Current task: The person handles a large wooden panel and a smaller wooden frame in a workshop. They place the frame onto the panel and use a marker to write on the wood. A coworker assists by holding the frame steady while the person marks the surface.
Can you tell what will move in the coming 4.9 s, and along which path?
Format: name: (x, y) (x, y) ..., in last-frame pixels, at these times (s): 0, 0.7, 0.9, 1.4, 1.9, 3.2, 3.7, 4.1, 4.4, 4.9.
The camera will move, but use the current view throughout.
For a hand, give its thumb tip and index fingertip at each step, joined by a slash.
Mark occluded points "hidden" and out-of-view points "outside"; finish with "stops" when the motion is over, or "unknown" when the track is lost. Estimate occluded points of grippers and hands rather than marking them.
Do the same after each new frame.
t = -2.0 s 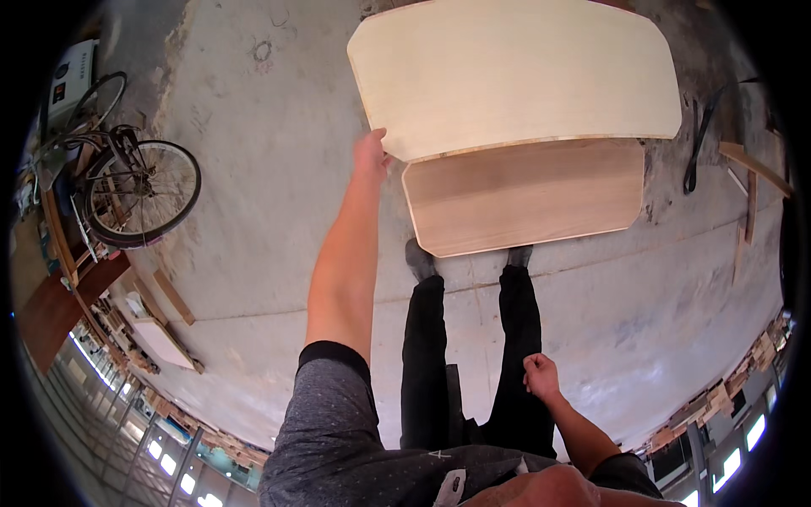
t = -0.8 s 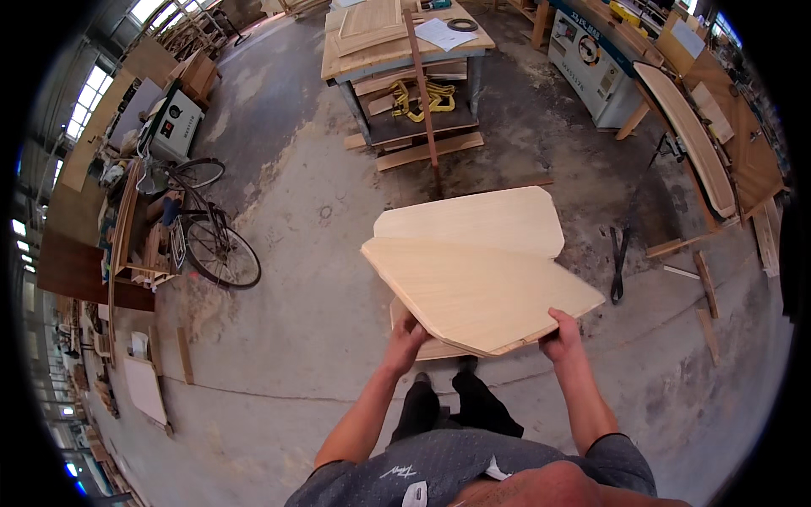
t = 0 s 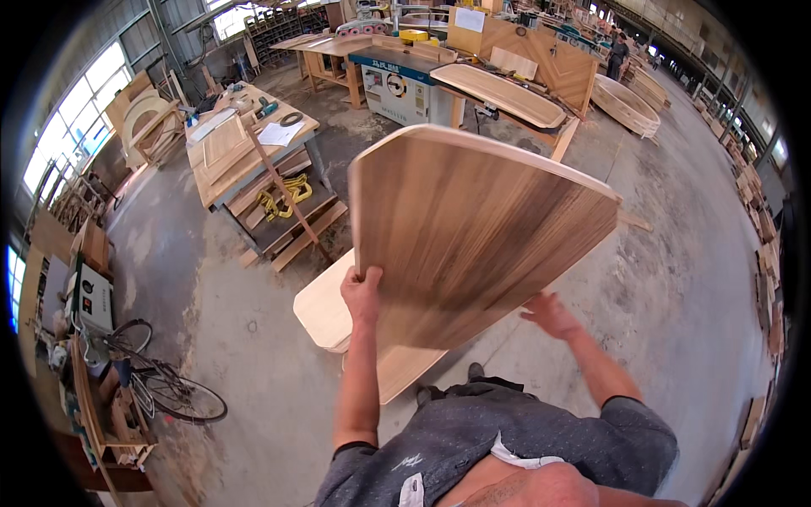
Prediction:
wooden veneer panel with clipped corners: (466, 234) (407, 307) (414, 305) (442, 301) (445, 303) (432, 309) (442, 278) (506, 232) (516, 250) (460, 199)
left hand: (374, 263)/(374, 268) (341, 289)/(332, 317) (347, 296)/(338, 324) (368, 286)/(354, 312) (374, 286)/(359, 312) (371, 278)/(356, 302) (391, 243)/(386, 259) (467, 248)/(471, 260) (498, 223)/(519, 231) (464, 234)/(459, 238)
right hand: (548, 291)/(525, 292) (508, 337)/(487, 343) (530, 333)/(509, 340) (564, 171)/(555, 159) (551, 155)/(550, 160) (589, 249)/(572, 239) (616, 234)/(608, 228) (582, 205)/(578, 199) (561, 209)/(558, 203) (506, 145)/(504, 144)

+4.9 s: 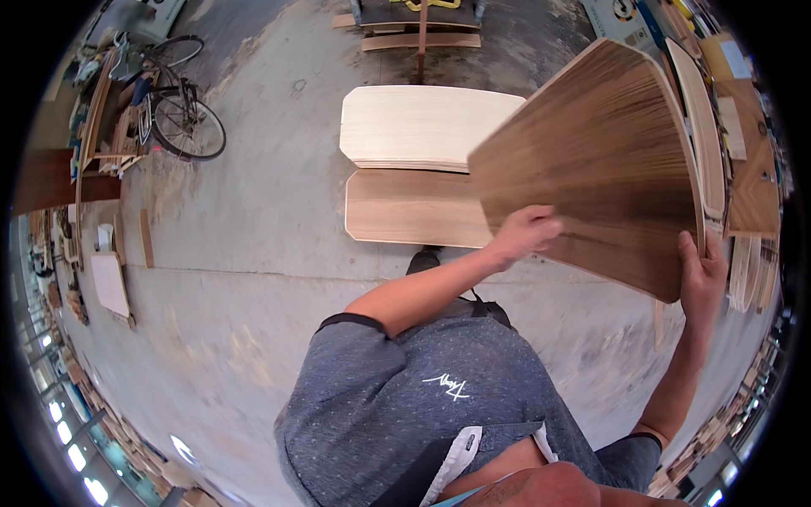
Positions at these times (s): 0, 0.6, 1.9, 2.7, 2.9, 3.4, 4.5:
wooden veneer panel with clipped corners: (589, 171) (462, 99) (427, 142) stops
left hand: (558, 224)/(550, 210) (375, 264)/(376, 267) (561, 198)/(550, 198) (595, 78)/(591, 81) (622, 66)/(617, 68) (643, 43)/(638, 43) (656, 49)/(640, 43)
right hand: (687, 235)/(685, 226) (554, 110)/(552, 109) (637, 249)/(631, 248) (669, 157)/(661, 159) (676, 158)/(665, 161) (678, 164)/(666, 160) (671, 144)/(665, 156)

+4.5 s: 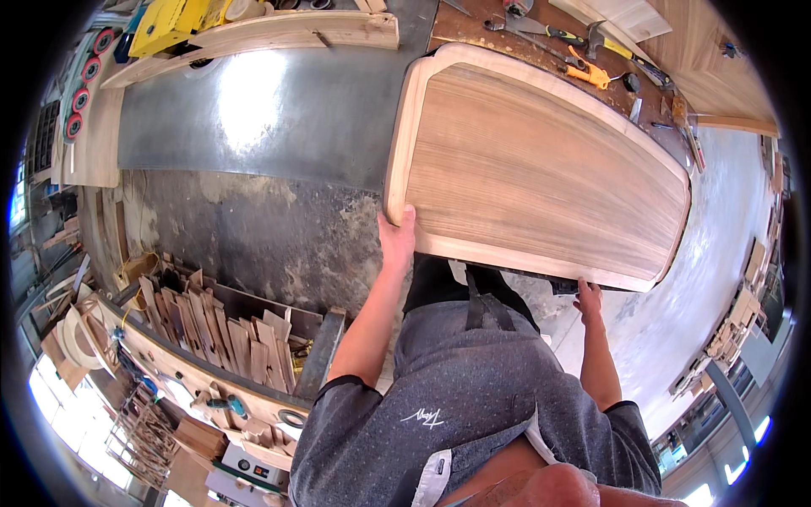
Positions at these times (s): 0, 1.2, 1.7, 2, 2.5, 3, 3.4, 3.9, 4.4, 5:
left hand: (411, 206)/(386, 209) (407, 217)/(383, 222) (427, 238)/(418, 226) (445, 228)/(423, 220) (431, 223)/(412, 222) (493, 164)/(473, 129) (588, 168)/(591, 132) (633, 172)/(635, 140) (628, 171)/(631, 141) unknown
right hand: (580, 277)/(583, 280) (490, 140)/(502, 105) (495, 126)/(507, 93) (495, 121)/(504, 88) (498, 152)/(504, 118) (502, 163)/(506, 131) (612, 218)/(627, 205) (613, 232)/(626, 212) (740, 332)/(749, 320) (738, 334)/(741, 326)

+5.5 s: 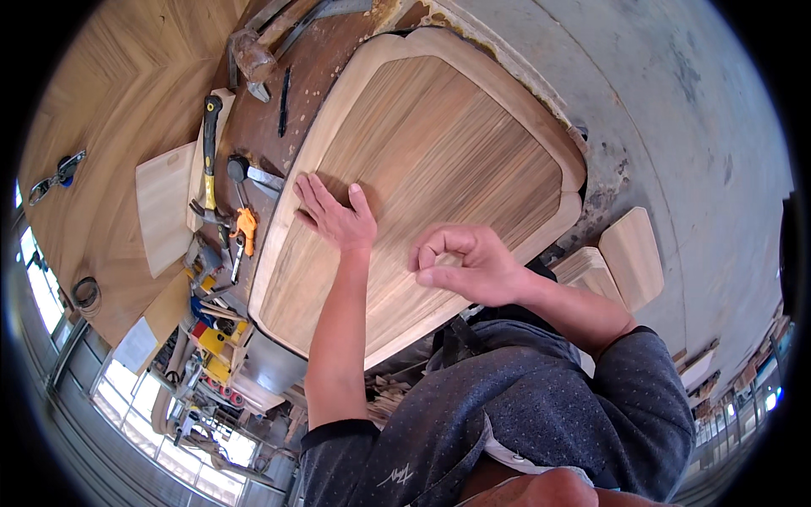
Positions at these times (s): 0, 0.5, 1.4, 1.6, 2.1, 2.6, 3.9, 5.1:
right hand: (422, 282)/(424, 274) (437, 241)/(440, 237) (429, 236)/(436, 233) (428, 235)/(434, 231) (430, 231)/(434, 229) (430, 227)/(436, 225) (382, 159)/(377, 151) (562, 295)/(562, 293)

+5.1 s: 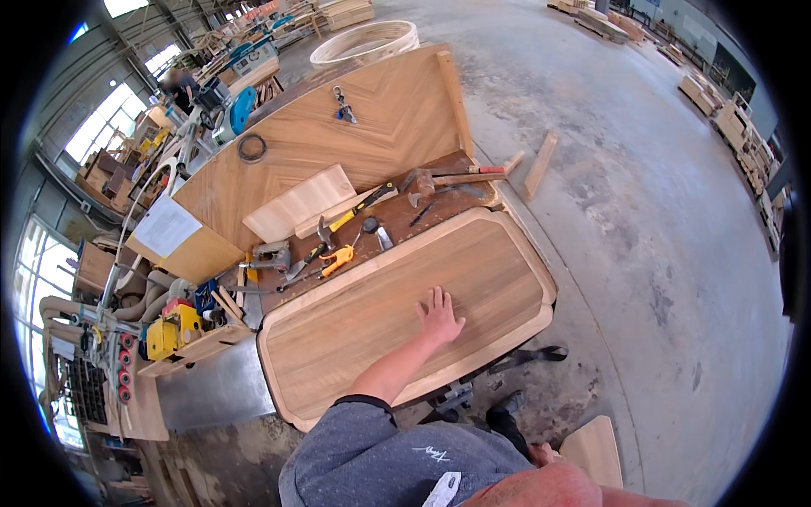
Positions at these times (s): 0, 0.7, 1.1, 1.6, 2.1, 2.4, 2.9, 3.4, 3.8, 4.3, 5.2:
left hand: (462, 318)/(444, 292) (499, 291)/(478, 282) (560, 289)/(537, 278) (572, 292)/(550, 280) (555, 294)/(532, 282) unknown
right hand: (528, 445)/(528, 448) (582, 455)/(577, 457) (571, 439)/(567, 439) (691, 484)/(685, 483) unknown

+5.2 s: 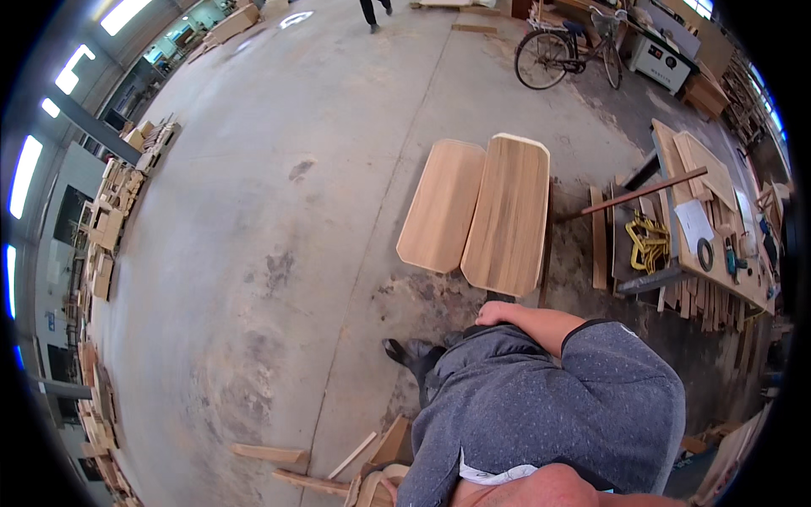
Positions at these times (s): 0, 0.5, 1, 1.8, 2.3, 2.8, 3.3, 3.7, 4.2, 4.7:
right hand: (478, 325)/(484, 322) (479, 324)/(485, 322) (479, 322)/(485, 318) (476, 316)/(481, 312) (413, 273)/(417, 274) (454, 383)/(454, 376) (445, 476)/(445, 462) outside outside outside

